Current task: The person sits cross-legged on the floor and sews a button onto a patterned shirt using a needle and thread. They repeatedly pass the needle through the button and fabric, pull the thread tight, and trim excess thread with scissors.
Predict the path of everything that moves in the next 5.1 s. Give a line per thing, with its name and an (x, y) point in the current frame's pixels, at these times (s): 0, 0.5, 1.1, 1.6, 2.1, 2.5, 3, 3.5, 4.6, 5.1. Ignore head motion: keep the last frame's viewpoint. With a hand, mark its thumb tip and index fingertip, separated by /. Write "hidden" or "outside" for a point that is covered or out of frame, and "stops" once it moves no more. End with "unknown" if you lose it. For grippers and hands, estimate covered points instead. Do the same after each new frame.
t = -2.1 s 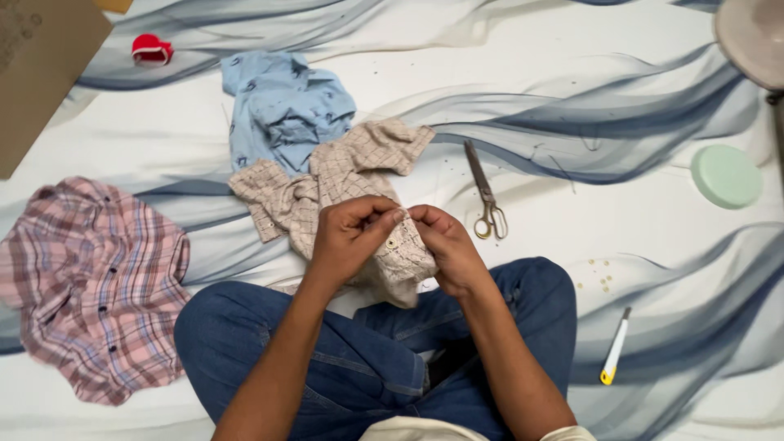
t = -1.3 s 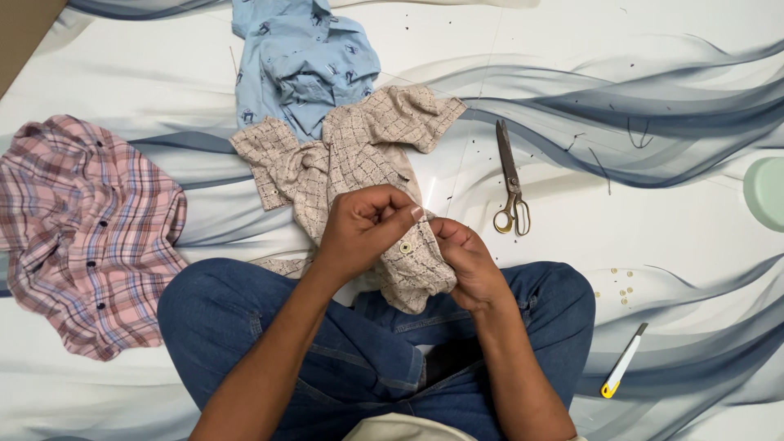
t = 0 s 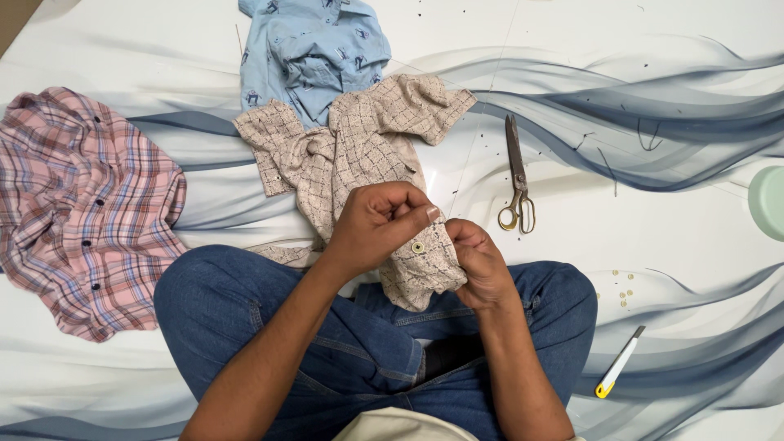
beige checked shirt: (361, 169) (361, 171) (362, 173) (387, 172) (407, 162) (419, 160) (420, 159) (422, 156) (379, 155) (376, 157)
small cream button: (599, 295) (599, 295) (599, 295) (599, 295) (599, 295) (605, 286) (625, 295) (518, 228) (459, 206) (458, 200)
sewing needle with dark thread: (443, 222) (445, 221) (438, 222) hidden hidden hidden hidden hidden (455, 198) (454, 193)
left hand: (431, 214)/(431, 219) (433, 215)/(433, 215) (424, 239)/(423, 227) (442, 226)/(445, 218) (446, 224)/(453, 221) (450, 220)/(461, 216) (457, 231)/(466, 227) (457, 222)/(464, 216) (449, 206)/(450, 200) (446, 204)/(450, 199)
right hand: (445, 248)/(440, 241) (442, 243)/(436, 235) (437, 238)/(439, 229) (476, 218)/(474, 198) (631, 291)/(637, 285) (604, 287)/(611, 286) (633, 295)/(633, 288) (523, 238)/(529, 218) (457, 218)/(464, 198) (455, 215)/(463, 188)

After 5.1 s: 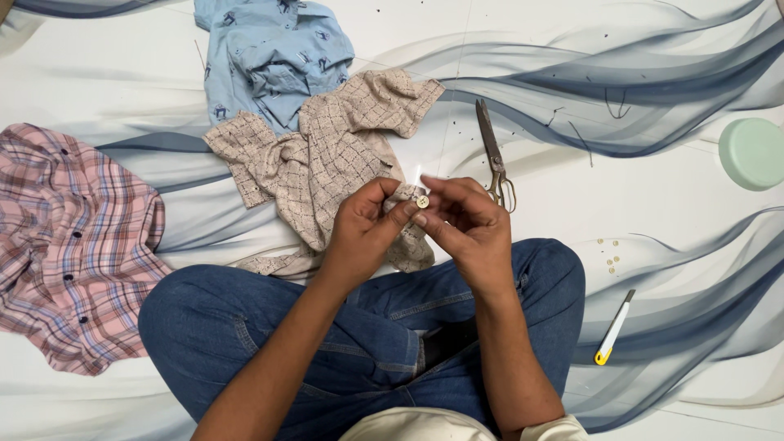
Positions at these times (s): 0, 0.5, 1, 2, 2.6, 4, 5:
small cream button: (423, 201) (424, 203) (438, 211) (434, 216) (431, 210) (417, 195) (420, 200)
sewing needle with dark thread: (419, 194) (427, 197) (465, 203) (493, 237) (539, 258) (420, 206) (422, 205)
left hand: (411, 206)/(416, 200) (411, 206)/(415, 201) (403, 194)/(416, 196) (399, 188)/(406, 196) (417, 204)/(427, 213) (402, 201)/(407, 197) (404, 208)/(408, 202)
right hand: (421, 216)/(426, 188) (434, 201)/(435, 196) (480, 197)/(481, 190) (512, 248)/(512, 250) (554, 267)/(554, 264) (424, 213)/(431, 208) (425, 213)/(432, 209)

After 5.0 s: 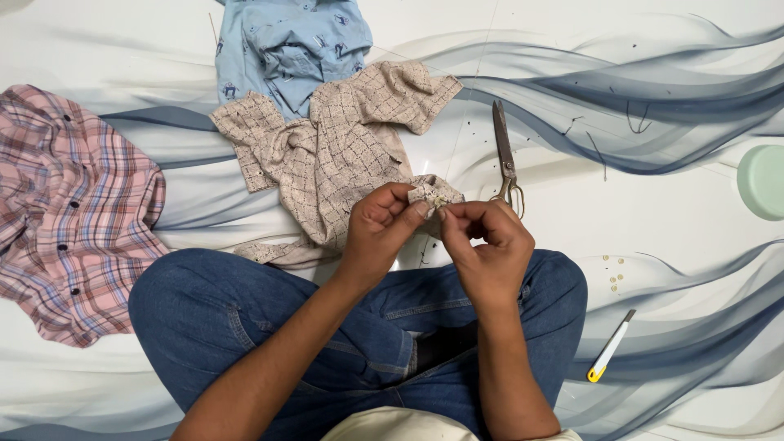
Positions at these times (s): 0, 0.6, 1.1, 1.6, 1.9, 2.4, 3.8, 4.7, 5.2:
small cream button: (439, 200) (429, 208) (423, 213) (423, 207) (419, 189) (417, 190) (433, 208) stops
sewing needle with dark thread: (441, 206) (433, 214) (425, 220) (430, 220) (425, 281) (452, 214) (438, 215) stops
left hand: (421, 206)/(426, 201) (406, 212)/(413, 200) (402, 204)/(408, 194) (404, 201)/(407, 190) (397, 196)/(397, 179) (392, 192)/(394, 177) (409, 208)/(413, 194) stops
right hand: (443, 214)/(451, 211) (436, 219)/(445, 219) (428, 225)/(437, 220) (433, 227)/(442, 222) (443, 290)/(434, 277) (463, 228)/(461, 213) (443, 224)/(447, 227) (440, 219)/(445, 218) (439, 221)/(445, 220)

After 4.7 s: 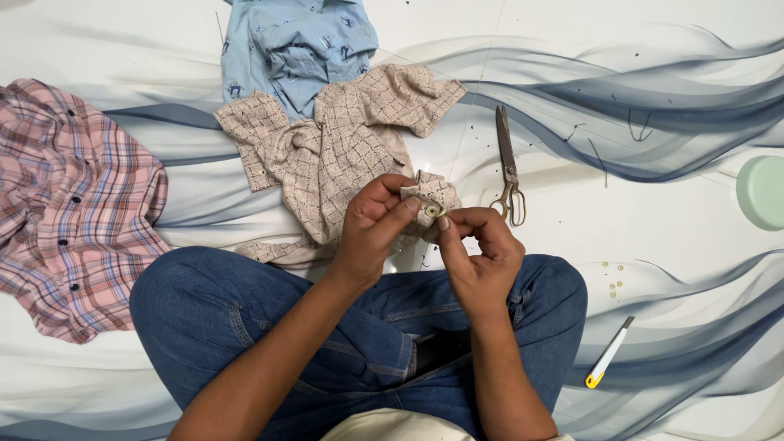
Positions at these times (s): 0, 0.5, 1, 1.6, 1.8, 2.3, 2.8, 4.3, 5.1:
small cream button: (437, 211) (440, 215) (441, 219) (431, 227) (427, 220) (424, 221) (426, 217) (413, 220) hidden
sewing needle with dark thread: (441, 214) (441, 216) (443, 210) (441, 208) (439, 207) (435, 210) (473, 212) (479, 188) (419, 207)
left hand: (412, 202)/(417, 189) (415, 205)/(420, 193) (420, 220)/(429, 213) (423, 222)/(433, 211) (422, 214)/(423, 202) (423, 213)/(420, 203) (413, 202)/(420, 201) (410, 218)/(418, 202) (385, 220)/(393, 213)
right hand: (445, 221)/(450, 220) (444, 222)/(449, 222) (443, 224)/(448, 224) (454, 208)/(435, 209) (445, 210)/(429, 214) (435, 217)/(424, 215) (495, 182)/(484, 183) (485, 192)/(488, 179) (427, 215)/(425, 212)

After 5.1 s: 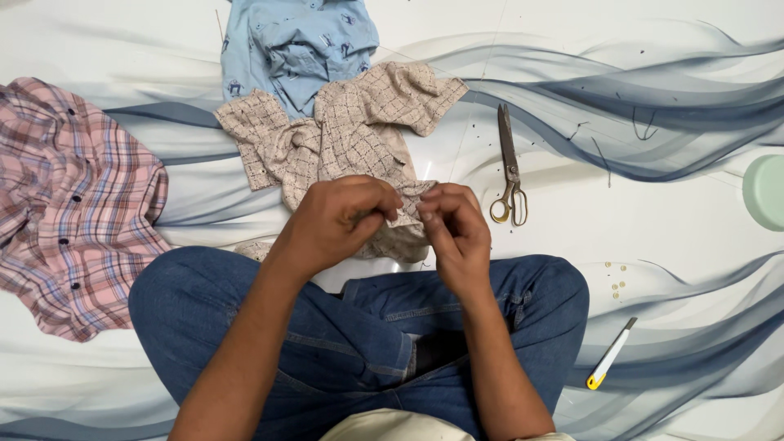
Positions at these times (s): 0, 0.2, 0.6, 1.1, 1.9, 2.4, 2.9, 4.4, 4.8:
small cream button: hidden hidden hidden (409, 220) hidden hidden hidden (405, 241) (401, 231)
sewing needle with dark thread: (416, 205) (419, 216) (413, 214) (421, 212) (431, 210) (439, 245) (434, 247) (422, 232) (422, 226)
left hand: (383, 218)/(391, 211) (382, 222)/(387, 219) (384, 216)/(388, 213) (387, 211)/(406, 208) (396, 226)/(405, 214) (420, 262)/(414, 252) (423, 266)/(416, 257) (407, 241)/(402, 221) (404, 229)/(393, 210)
right hand: (425, 212)/(422, 209) (429, 219)/(425, 216) (421, 221)/(416, 215) (420, 226)/(414, 214) (437, 216)/(438, 209) (456, 254)/(454, 244) (452, 259)/(449, 247) (427, 250)/(423, 241) (425, 236)/(424, 230)

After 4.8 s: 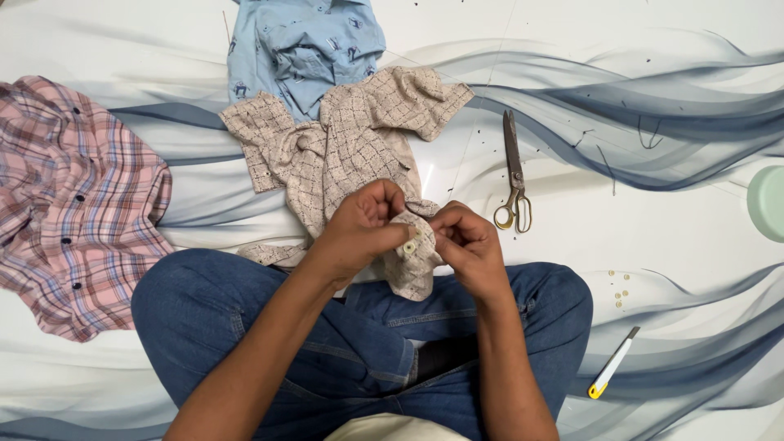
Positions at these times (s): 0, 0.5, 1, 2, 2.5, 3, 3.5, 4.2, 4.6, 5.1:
small cream button: (410, 233) (410, 225) (410, 223) (412, 212) (406, 196) (410, 197) (409, 198) (414, 209) (419, 215) (420, 213)
sewing needle with dark thread: (430, 228) (429, 222) (425, 218) (426, 210) (542, 218) (416, 204) (415, 208) (420, 206) (425, 204) (423, 195)
left hand: (413, 231)/(403, 212) (411, 224)/(397, 206) (411, 223)/(394, 206) (410, 210)/(391, 201) (406, 197)/(395, 178) (399, 193)/(400, 184) (401, 192)/(401, 184) (412, 202)/(415, 195) (415, 208)/(422, 203) (415, 210)/(419, 206)
right hand: (433, 239)/(432, 232) (431, 234)/(428, 224) (431, 233)/(426, 223) (437, 208)/(442, 209) (551, 210)/(560, 204) (421, 213)/(422, 208) (420, 218)/(421, 211) (423, 214)/(425, 211) (445, 204)/(446, 198) (449, 197)/(443, 202)

